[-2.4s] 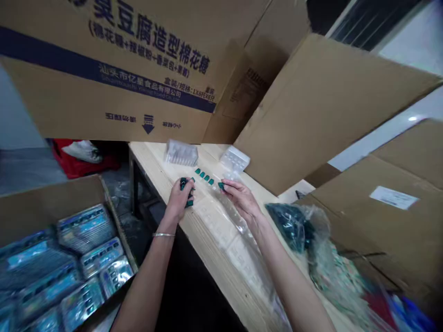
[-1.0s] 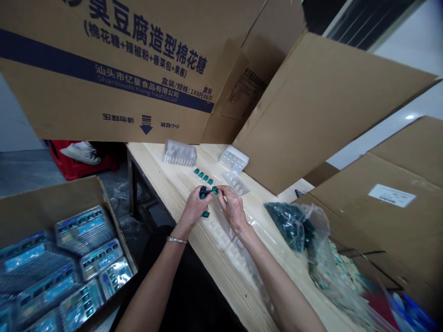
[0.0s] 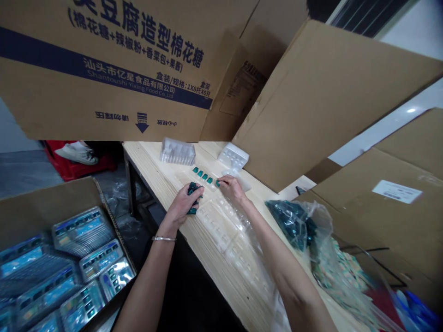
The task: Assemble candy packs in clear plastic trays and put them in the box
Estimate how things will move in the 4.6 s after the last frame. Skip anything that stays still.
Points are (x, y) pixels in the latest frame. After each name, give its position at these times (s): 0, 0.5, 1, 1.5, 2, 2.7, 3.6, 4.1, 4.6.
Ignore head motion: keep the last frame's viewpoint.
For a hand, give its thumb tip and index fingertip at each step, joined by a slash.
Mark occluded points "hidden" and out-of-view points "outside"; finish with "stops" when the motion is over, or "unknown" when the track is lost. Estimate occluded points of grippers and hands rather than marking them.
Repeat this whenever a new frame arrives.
handful of green candies: (192, 196) (192, 196) (199, 198) (208, 202) (219, 210) (206, 202) (205, 202) (214, 208) (213, 207)
small green candy: hidden hidden hidden (221, 192) (230, 199) (229, 195) (223, 198) hidden hidden
left hand: (205, 188)/(201, 189) (204, 187)/(201, 187) (206, 185)/(207, 188) (221, 195)/(220, 194) (232, 202)/(231, 202) (217, 192)/(216, 188) (216, 192)/(216, 190) (226, 204)/(224, 193) (224, 197)/(224, 193)
right hand: (218, 182)/(216, 181) (214, 183)/(212, 187) (207, 191)/(205, 186) (226, 193)/(222, 187) (235, 198)/(232, 194) (231, 197)/(230, 196) (223, 201)/(225, 200) (221, 194)/(218, 193) (231, 195)/(229, 193)

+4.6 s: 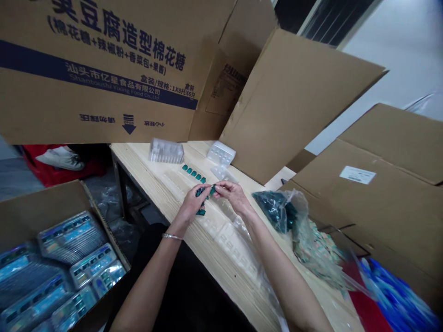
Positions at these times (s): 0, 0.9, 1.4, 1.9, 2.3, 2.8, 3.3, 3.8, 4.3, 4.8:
handful of green candies: (201, 199) (204, 201) (195, 198) (197, 199) (202, 202) (205, 201) (205, 200) (206, 202) (208, 203) (210, 205)
small green candy: (213, 189) (213, 192) (221, 195) (216, 198) hidden hidden hidden hidden hidden hidden
small green candy: hidden hidden hidden hidden hidden (216, 190) (215, 191) (218, 192) (218, 196) (220, 198)
left hand: (210, 189)/(211, 186) (211, 194)/(213, 192) (206, 188)/(203, 189) (205, 185)/(207, 188) (204, 183)/(211, 187) (217, 193)/(215, 189) (215, 192)/(215, 192) (217, 194)/(216, 191) (217, 196)/(217, 193) (220, 197)/(219, 195)
right hand: (216, 187)/(215, 185) (217, 195)/(213, 189) (220, 195)/(219, 195) (215, 197)/(216, 197) (207, 197)/(207, 195) (219, 193)/(217, 189) (217, 196)/(213, 190) (221, 195)/(215, 187) (220, 199)/(215, 191) (224, 200)/(220, 196)

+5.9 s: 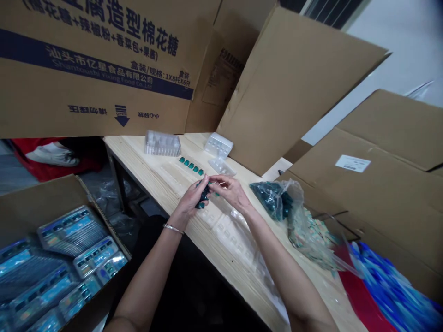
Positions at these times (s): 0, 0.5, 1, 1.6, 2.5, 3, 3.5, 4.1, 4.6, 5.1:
handful of green candies: (204, 195) (206, 194) (211, 200) (205, 195) (209, 197) (211, 198) (213, 200) (215, 203) stops
small green candy: hidden (218, 184) (223, 188) (223, 198) stops
left hand: (209, 177)/(215, 183) (219, 185)/(216, 184) (225, 191)/(222, 193) (217, 183)/(216, 185) (212, 179)/(219, 184) (217, 181)/(221, 186) (224, 187)/(223, 192) (225, 191)/(225, 194) (225, 193)/(226, 196) (222, 194)/(223, 192)
right hand: (211, 185)/(209, 181) (222, 184)/(221, 183) (225, 192)/(224, 187) (224, 196)/(221, 196) (216, 193)/(214, 191) (224, 188)/(223, 186) (227, 190)/(224, 186) (229, 191)/(225, 191) (232, 193)/(227, 200) (225, 197)/(223, 199)

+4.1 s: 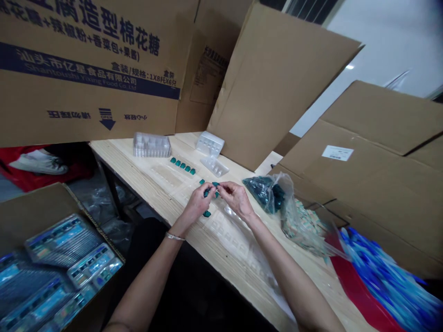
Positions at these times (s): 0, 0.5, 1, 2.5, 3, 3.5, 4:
handful of green candies: (206, 200) (208, 200) (208, 200) (196, 195) (190, 192) (183, 190) (160, 186)
small green candy: (215, 185) (218, 189) (214, 190) (221, 200) stops
small green candy: hidden hidden hidden hidden (198, 184) (194, 177) (171, 172)
left hand: (215, 188)/(216, 191) (215, 190)/(217, 193) (213, 191)/(214, 189) (203, 178)/(206, 182) (191, 174)/(194, 178) (194, 177)/(193, 180) (167, 170)/(169, 173)
right hand: (219, 187)/(216, 188) (223, 189)/(218, 197) (216, 193)/(215, 196) (219, 200)/(218, 200) (199, 189)/(201, 184) (194, 178)/(198, 173) (173, 173)/(174, 170)

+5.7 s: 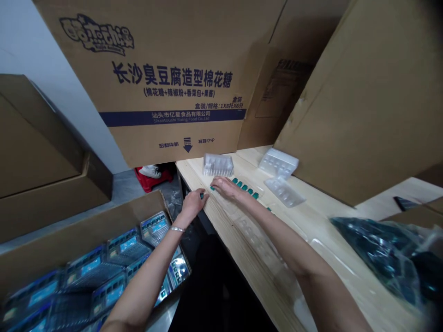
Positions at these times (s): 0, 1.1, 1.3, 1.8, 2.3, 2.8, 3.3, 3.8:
handful of green candies: (202, 195) (205, 206) (206, 210) (199, 213) (195, 220) stops
small green candy: hidden hidden (218, 193) (225, 187) (219, 190) stops
left hand: (209, 196)/(207, 192) (205, 187)/(211, 197) (217, 197)/(215, 198) (209, 202)/(208, 203) (203, 209)/(204, 209) stops
right hand: (214, 187)/(212, 190) (214, 197)/(211, 194) (220, 194)/(219, 190) (226, 189)/(224, 186) (220, 190)/(217, 189) (218, 189)/(215, 189) (221, 188)/(217, 186) (219, 190)/(216, 189)

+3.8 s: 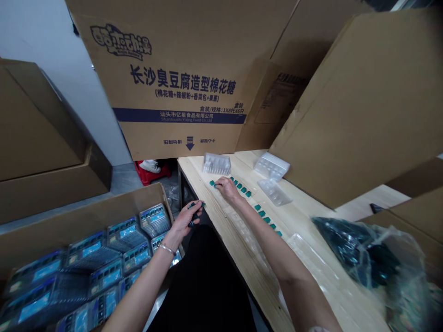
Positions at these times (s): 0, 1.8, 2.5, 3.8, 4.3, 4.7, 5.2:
handful of green candies: (194, 212) (203, 200) (206, 208) (206, 201) (208, 204) (208, 203) (204, 207)
small green candy: hidden hidden (217, 197) (223, 190) (219, 193) (218, 192) hidden
left hand: (202, 202)/(203, 204) (211, 196)/(211, 198) (217, 201)/(216, 196) (217, 199)/(215, 202) (216, 205)/(216, 203) (216, 205)/(216, 203) (208, 189)/(214, 198)
right hand: (216, 186)/(213, 185) (216, 189)/(211, 187) (220, 198)/(219, 197) (223, 193)/(221, 189) (218, 192)/(215, 194) (220, 192)/(216, 193) (218, 195)/(215, 193)

